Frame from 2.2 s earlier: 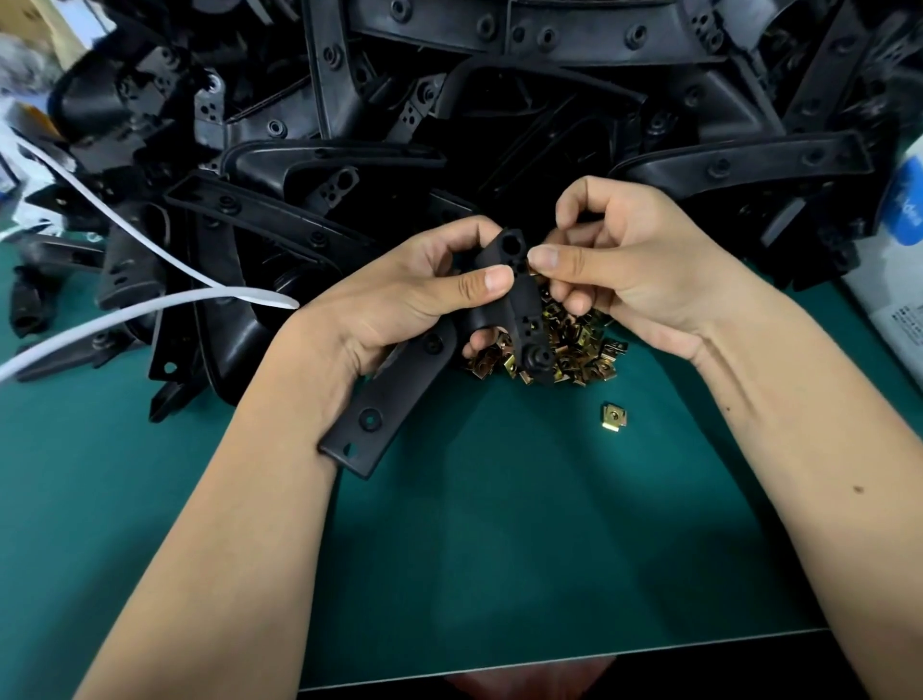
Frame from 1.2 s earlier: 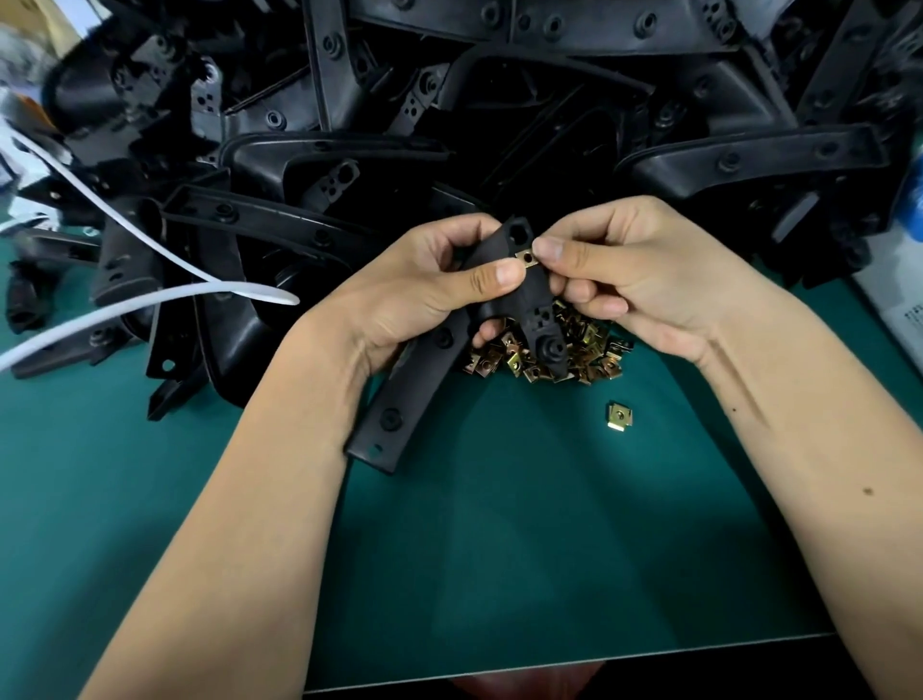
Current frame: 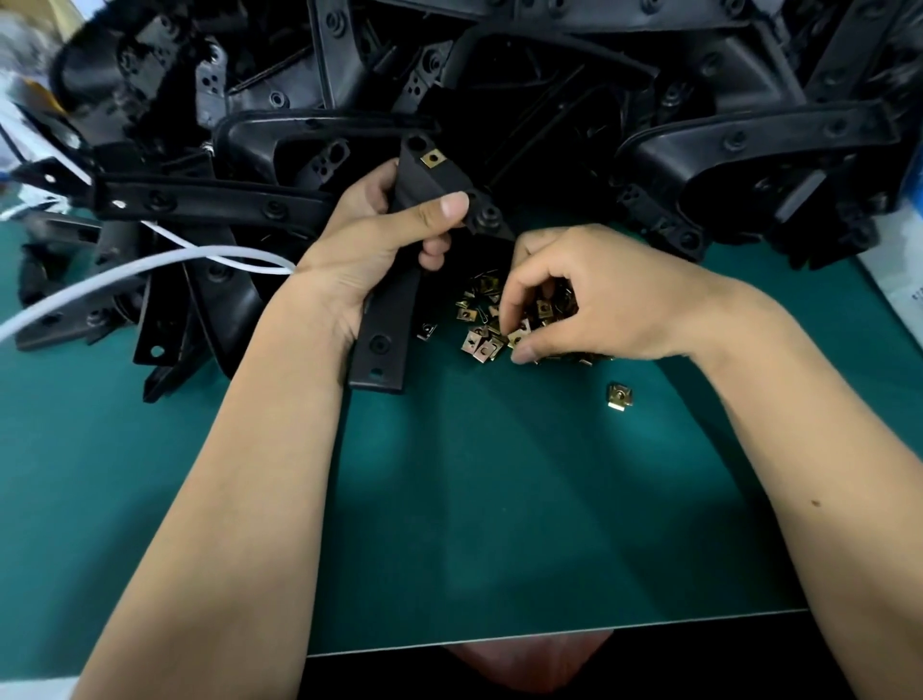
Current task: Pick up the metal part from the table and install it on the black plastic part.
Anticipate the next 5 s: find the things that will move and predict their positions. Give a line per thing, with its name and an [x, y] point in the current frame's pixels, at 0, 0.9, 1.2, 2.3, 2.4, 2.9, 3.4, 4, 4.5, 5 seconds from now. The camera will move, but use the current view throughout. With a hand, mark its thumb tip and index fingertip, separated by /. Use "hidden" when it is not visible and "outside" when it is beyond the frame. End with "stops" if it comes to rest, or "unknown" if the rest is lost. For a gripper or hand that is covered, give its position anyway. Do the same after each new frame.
black plastic bracket: [411, 253] [425, 269] [423, 271] [424, 275] [424, 277] [425, 278] [437, 279] [443, 271] [439, 272] [442, 251]
brass metal clip: [433, 159] [468, 186] [469, 187] [472, 192] [470, 191] [474, 194] [483, 191] [483, 192] [477, 193] [479, 161]
brass metal clip: [516, 338] [525, 224] [515, 229] [516, 224] [514, 225] [512, 239] [520, 234] [516, 236] [509, 236] [515, 204]
left hand: [465, 207]/[447, 191] [491, 264]/[481, 216] [488, 262]/[477, 217] [490, 261]/[482, 215] [491, 260]/[481, 215] [499, 263]/[484, 209] [507, 261]/[496, 216] [516, 251]/[494, 203] [517, 255]/[491, 202] [475, 184]/[485, 148]
right hand: [506, 362]/[503, 333] [534, 228]/[532, 222] [527, 237]/[504, 228] [526, 225]/[517, 217] [524, 223]/[517, 221] [516, 228]/[515, 233] [521, 226]/[523, 228] [527, 223]/[524, 244] [537, 200]/[516, 242] [507, 244]/[516, 218]

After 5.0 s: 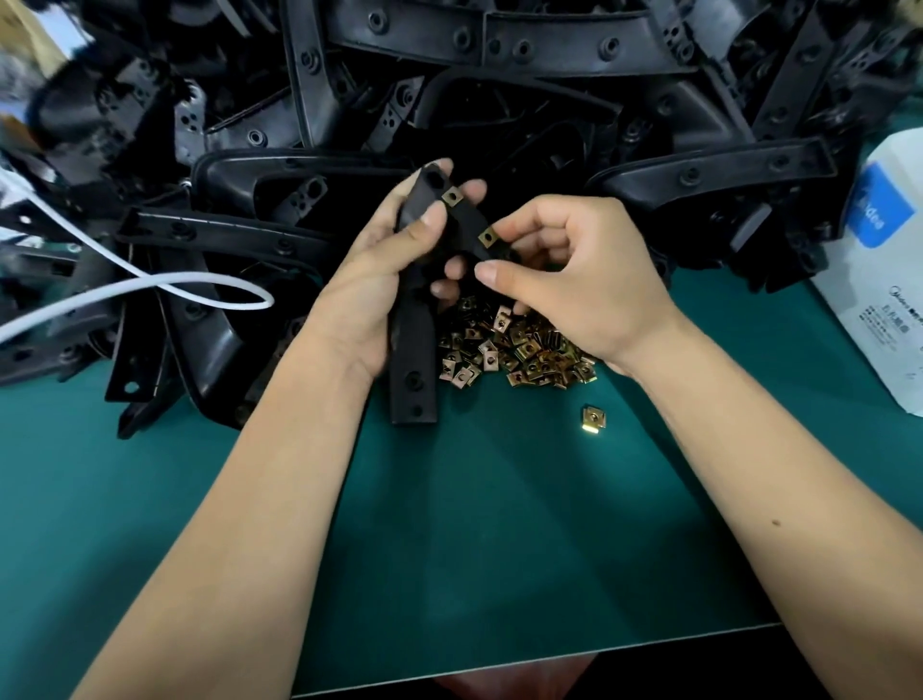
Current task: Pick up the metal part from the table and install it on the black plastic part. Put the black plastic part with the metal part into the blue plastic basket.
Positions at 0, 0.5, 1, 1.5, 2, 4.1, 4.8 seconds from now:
black plastic bracket: [418, 281] [412, 277] [453, 296] [488, 304] outside hidden hidden
black plastic bracket: [231, 237] [231, 237] [231, 237] [231, 237] [231, 237] [231, 237] [250, 260]
brass metal clip: [451, 196] [443, 190] [451, 211] [454, 218] outside hidden hidden
brass metal clip: [487, 237] [484, 234] [498, 239] [509, 224] hidden hidden hidden
left hand: [448, 217]/[457, 184] [432, 212]/[444, 157] [458, 245]/[449, 204] [476, 249]/[462, 213] outside [420, 210]/[413, 234] [357, 266]/[394, 212]
right hand: [481, 275]/[488, 249] [475, 267]/[489, 243] [498, 269]/[509, 255] [502, 238]/[505, 235] outside [438, 335]/[461, 289] [508, 263]/[516, 267]

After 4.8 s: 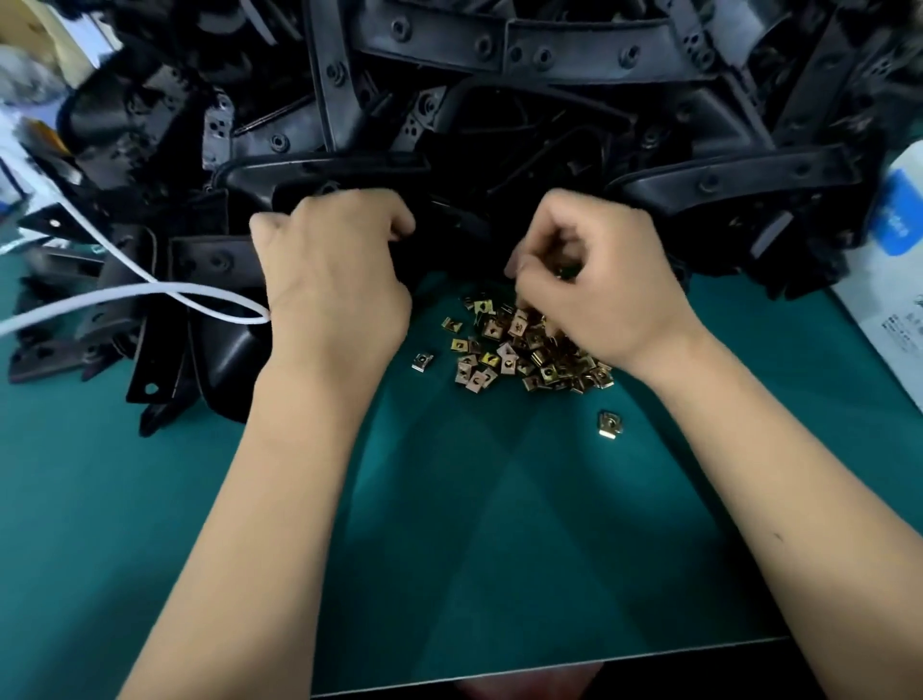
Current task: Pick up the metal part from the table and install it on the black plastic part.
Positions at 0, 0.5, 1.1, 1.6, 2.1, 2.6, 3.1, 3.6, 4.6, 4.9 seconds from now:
black plastic bracket: [274, 263] [480, 237] [505, 289] [519, 315] [544, 319] [546, 325] [549, 331] [509, 336] [455, 278] [454, 281]
brass metal clip: hidden hidden [560, 258] [549, 266] [556, 274] [548, 285] [553, 286] [516, 272] [426, 213] [427, 213]
brass metal clip: hidden hidden hidden hidden hidden hidden hidden [474, 635] [474, 635] [439, 527]
left hand: [376, 269]/[413, 216] [496, 203]/[462, 224] [534, 251]/[470, 244] [538, 369]/[499, 263] [554, 351]/[522, 249] [564, 357]/[528, 261] [563, 358]/[528, 271] [549, 320]/[503, 284] [459, 242]/[437, 214] [460, 245]/[438, 217]
right hand: [526, 268]/[535, 272] [565, 221]/[563, 230] [557, 272]/[540, 247] [556, 264]/[550, 266] [555, 270]/[559, 272] [545, 278]/[556, 283] [551, 273]/[571, 296] [557, 235]/[557, 271] outside/[411, 511] [414, 588]/[421, 484]

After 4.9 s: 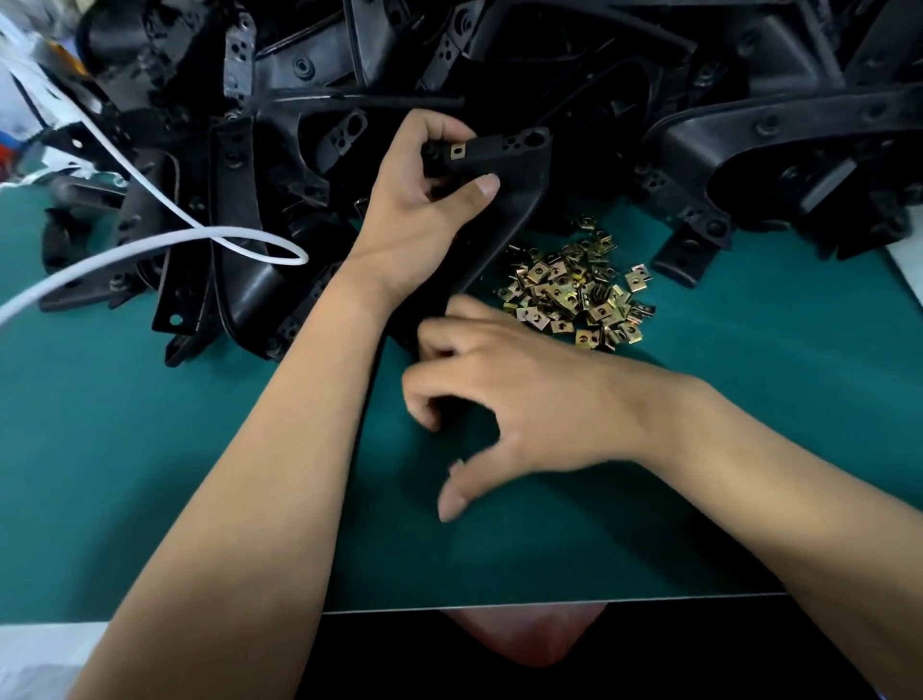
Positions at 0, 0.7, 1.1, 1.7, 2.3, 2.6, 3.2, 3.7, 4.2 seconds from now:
black plastic bracket: [483, 224] [463, 241] [507, 293] [499, 302] [496, 299] [495, 295] [500, 290] [500, 288] [497, 277]
brass metal clip: [457, 150] [493, 193] [517, 221] [514, 235] [511, 231] [509, 227] [513, 221] [515, 220] [510, 211]
brass metal clip: [457, 468] [538, 302] [583, 211] [570, 254] [585, 208] [573, 214] [570, 237] [565, 247] [563, 229]
left hand: [491, 187]/[469, 156] [465, 149]/[458, 168] [537, 243]/[518, 243] [530, 280]/[533, 261] [528, 270]/[529, 255] [529, 269]/[531, 248] [528, 257]/[534, 239] [531, 255]/[541, 234] [522, 246]/[535, 227]
right hand: [432, 521]/[441, 425] [488, 260]/[530, 267] [573, 180]/[578, 205] [577, 267]/[547, 236] [582, 242]/[562, 205] [580, 217]/[561, 221] [571, 238]/[565, 251] [569, 239]/[554, 259] [535, 266]/[550, 241]

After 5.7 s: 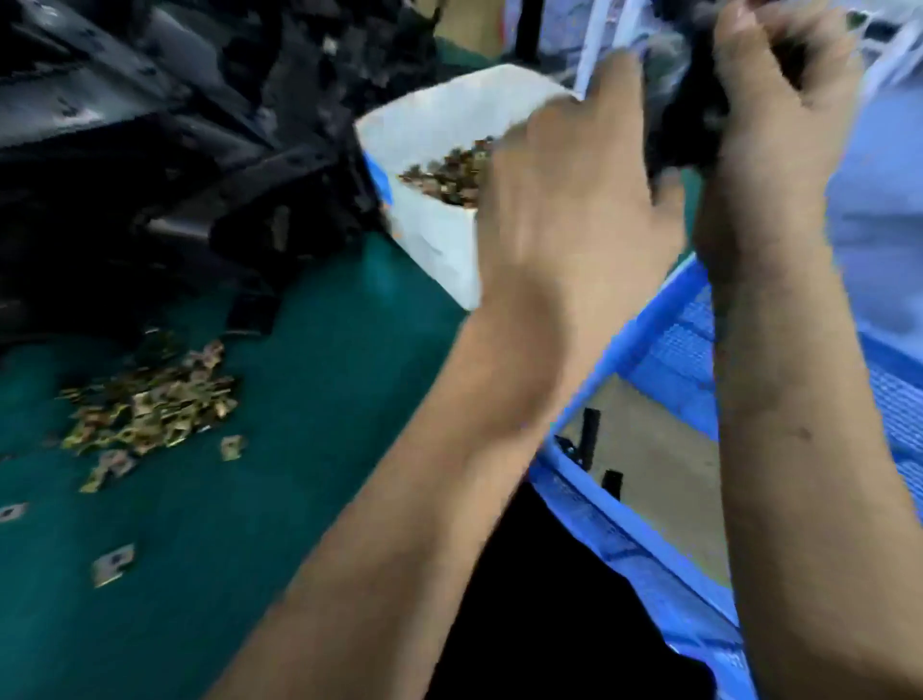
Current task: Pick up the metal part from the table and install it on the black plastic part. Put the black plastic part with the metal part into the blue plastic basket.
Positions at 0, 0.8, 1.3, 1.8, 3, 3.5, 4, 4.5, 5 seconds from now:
black plastic bracket: [695, 101] [646, 479] hidden hidden hidden hidden hidden hidden hidden
brass metal clip: hidden hidden hidden hidden hidden [61, 335] [23, 314] [37, 311] [44, 317]
left hand: [665, 151]/[627, 98] [650, 470]/[632, 454] [856, 218]/[861, 211] outside outside outside outside/[21, 400] outside/[15, 409] outside/[2, 419]
right hand: [717, 31]/[727, 52] [658, 459]/[650, 465] unknown

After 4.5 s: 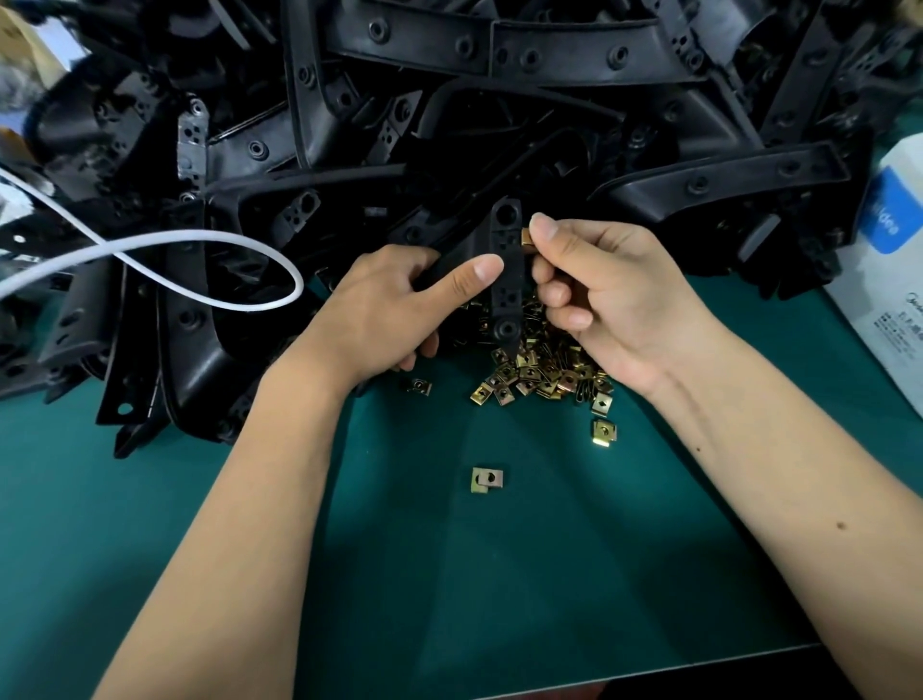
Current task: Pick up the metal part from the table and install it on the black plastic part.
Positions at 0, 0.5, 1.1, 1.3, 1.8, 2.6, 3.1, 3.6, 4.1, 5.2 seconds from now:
black plastic bracket: [469, 260] [473, 262] [478, 271] [475, 272] [478, 274] [377, 221] [391, 227] [427, 253] [430, 261] [533, 208]
brass metal clip: [528, 238] [527, 245] [521, 255] [521, 255] [518, 264] [400, 167] [419, 171] [471, 212] [474, 221] [592, 188]
brass metal clip: [420, 387] [420, 387] [420, 387] [420, 387] [420, 387] [412, 396] [500, 249] [500, 268] [495, 278] hidden
left hand: [499, 242]/[454, 308] [504, 251]/[451, 313] [521, 265]/[461, 315] [516, 265]/[457, 315] [520, 282]/[437, 321] [399, 175]/[389, 263] [436, 218]/[412, 254] [481, 269]/[452, 272] [483, 280]/[454, 281] [596, 261]/[477, 264]
right hand: [532, 230]/[525, 254] [528, 235]/[529, 266] [522, 246]/[532, 279] [523, 241]/[526, 276] [527, 256]/[533, 281] [393, 408]/[405, 385] [509, 257]/[505, 241] [509, 270]/[508, 261] [501, 279]/[506, 270] [597, 240]/[602, 226]

